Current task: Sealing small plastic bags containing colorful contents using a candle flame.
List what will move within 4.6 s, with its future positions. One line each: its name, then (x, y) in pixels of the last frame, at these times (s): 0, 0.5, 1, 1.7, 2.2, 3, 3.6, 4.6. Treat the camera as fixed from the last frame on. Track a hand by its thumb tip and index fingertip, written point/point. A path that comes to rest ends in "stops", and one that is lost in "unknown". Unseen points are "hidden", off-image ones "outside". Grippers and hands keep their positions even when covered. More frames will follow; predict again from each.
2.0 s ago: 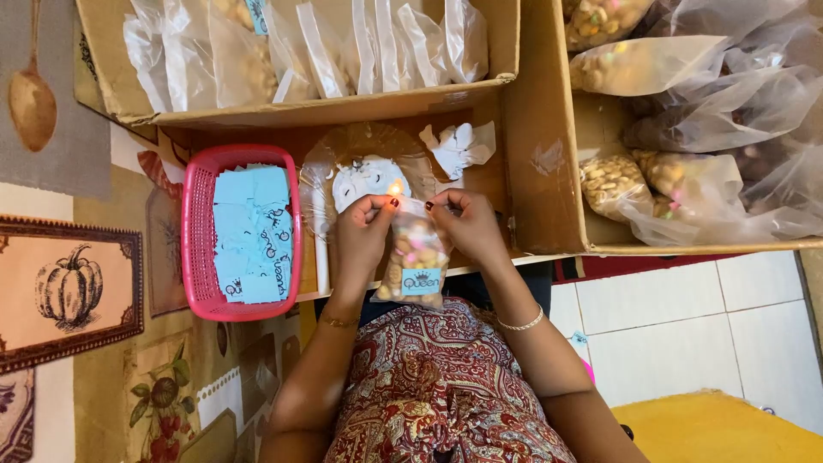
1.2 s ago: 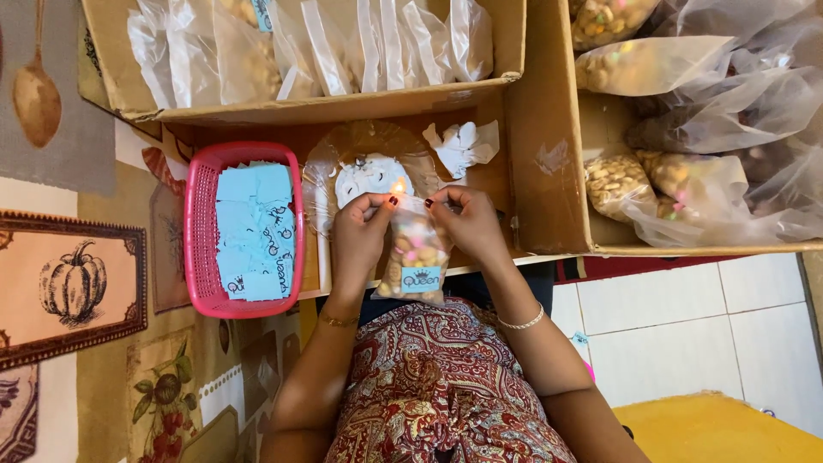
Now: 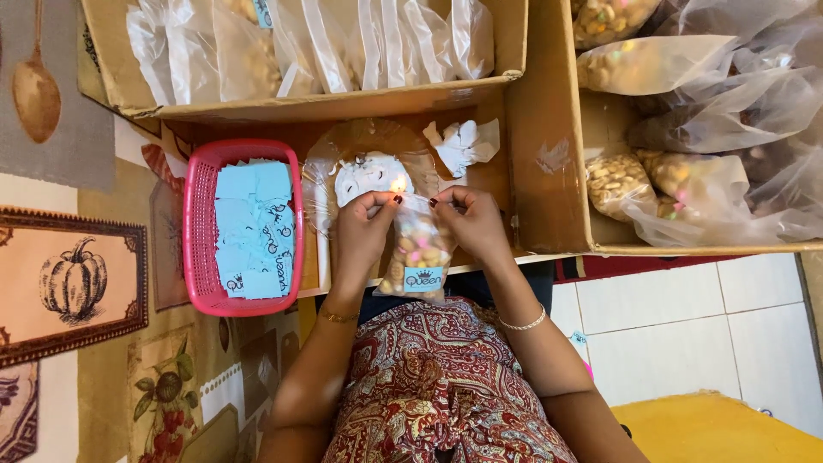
left hand: (394, 202)/(399, 200) (390, 204)/(395, 201) (389, 200)/(391, 197) (388, 199)/(391, 196) (382, 198)/(385, 197) (380, 200)/(384, 196) (384, 198)/(386, 197) (372, 200)/(378, 200)
right hand: (437, 208)/(431, 203) (433, 207)/(428, 204) (430, 202)/(425, 199) (430, 198)/(426, 195) (426, 192)/(424, 195) (421, 195)/(419, 194) (424, 196)/(421, 194) (416, 191)/(414, 192)

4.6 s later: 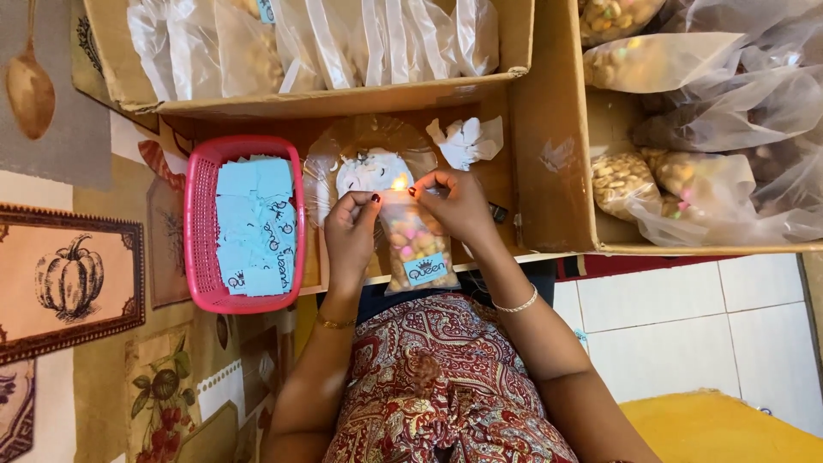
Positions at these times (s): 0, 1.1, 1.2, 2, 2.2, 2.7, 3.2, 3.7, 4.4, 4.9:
clear bag of colorful snacks with blue Queen label: (415, 242) (416, 256) (416, 257) (408, 261) (402, 262) stops
left hand: (373, 199)/(379, 198) (373, 218)/(377, 219) (370, 223)/(376, 224) (385, 248)/(369, 241) (389, 267)/(341, 246) (394, 249)/(392, 252) (391, 250)/(389, 254) (394, 253)/(376, 242) (395, 246)/(395, 246) (390, 251)/(379, 227)
right hand: (418, 190)/(416, 191) (423, 219)/(425, 218) (423, 222)/(421, 221) (418, 241)/(415, 242) (417, 239)/(412, 241) (416, 243)/(412, 244) (416, 243)/(413, 245) (409, 249)/(407, 250) (417, 242)/(414, 243) (415, 246)/(413, 249)

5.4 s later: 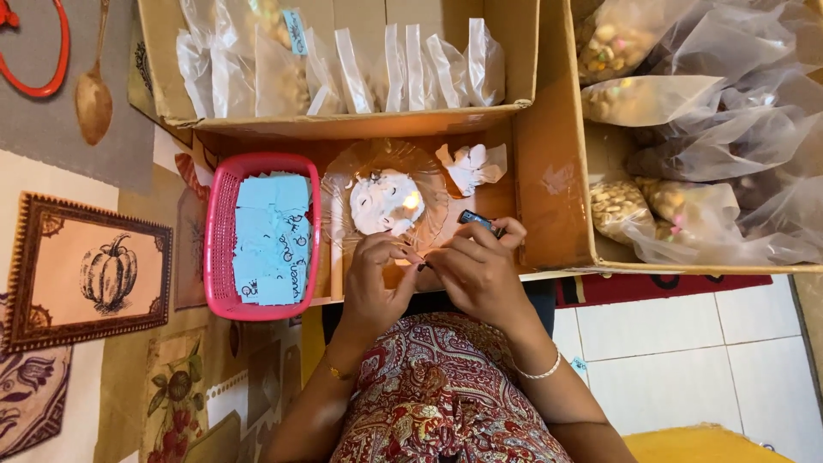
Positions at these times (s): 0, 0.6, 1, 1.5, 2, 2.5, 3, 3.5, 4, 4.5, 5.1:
clear bag of colorful snacks with blue Queen label: (426, 275) (446, 277) (471, 278) (464, 282) (460, 274) (451, 279) (439, 298) (420, 274) (417, 261) stops
left hand: (418, 264)/(405, 257) (444, 261)/(444, 263) (466, 257)/(473, 256) (458, 258)/(463, 260) (454, 259)/(450, 261) (445, 291)/(440, 260) (417, 261)/(421, 259) (384, 233)/(393, 230) (383, 213)/(393, 211) stops
right hand: (434, 257)/(430, 263) (458, 257)/(457, 266) (488, 253)/(481, 260) (481, 260)/(475, 269) (472, 250)/(468, 259) (471, 265)/(468, 275) (460, 260)/(462, 261) (439, 234)/(436, 233) (435, 213)/(431, 215) stops

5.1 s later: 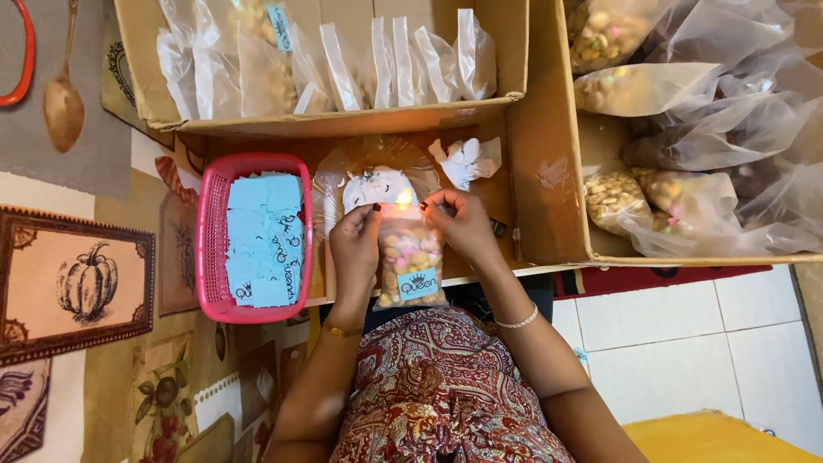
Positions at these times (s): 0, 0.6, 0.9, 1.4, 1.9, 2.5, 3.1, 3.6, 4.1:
clear bag of colorful snacks with blue Queen label: (409, 257) (411, 258) (421, 266) (428, 277) (432, 279) (438, 282) (449, 286) (467, 293) (488, 288)
left hand: (374, 208)/(384, 207) (379, 214)/(390, 214) (393, 241)/(394, 234) (414, 258)/(415, 253) (418, 260)/(419, 254) (421, 261)/(424, 257) (436, 267)/(438, 262) (446, 277)/(449, 271) (465, 272)/(473, 266)
right hand: (428, 211)/(423, 209) (434, 215)/(429, 212) (439, 231)/(438, 226) (436, 251)/(436, 251) (438, 264)/(454, 209) (453, 262)/(450, 216) (460, 266)/(455, 262) (489, 274)/(487, 274) (514, 279)/(514, 280)

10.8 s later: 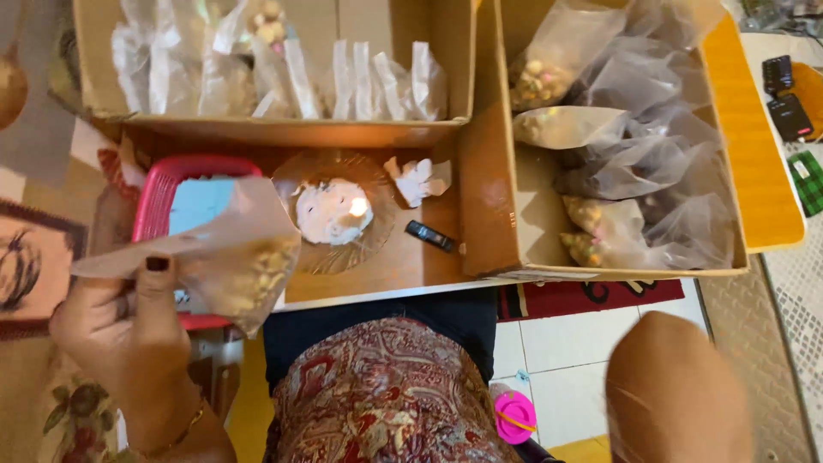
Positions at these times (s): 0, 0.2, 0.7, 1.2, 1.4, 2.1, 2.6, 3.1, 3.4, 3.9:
clear bag of pale peanuts: (231, 260) (135, 286) (142, 316) (177, 302) (197, 306) (200, 346) (304, 326) (371, 331) (392, 323) (422, 312)
small blue paper label: hidden hidden hidden hidden hidden (322, 249) (428, 252) (430, 298) (437, 303) (445, 290)
left hand: (157, 254)/(161, 244) (27, 307)/(17, 305) (75, 321)/(85, 325) (119, 291)/(142, 285) (123, 301)/(148, 297) (141, 355)/(154, 328) (263, 320)/(277, 311) (350, 312)/(371, 309) (362, 313)/(378, 302) (374, 338)/(400, 272)
right hand: (465, 454)/(480, 461) (424, 404)/(443, 410) (241, 284)/(240, 278) (217, 302)/(213, 294) (224, 298)/(219, 290) (331, 257)/(331, 260) (440, 254)/(427, 257) (416, 335)/(419, 310) (428, 329)/(434, 312) (439, 304)/(442, 304)

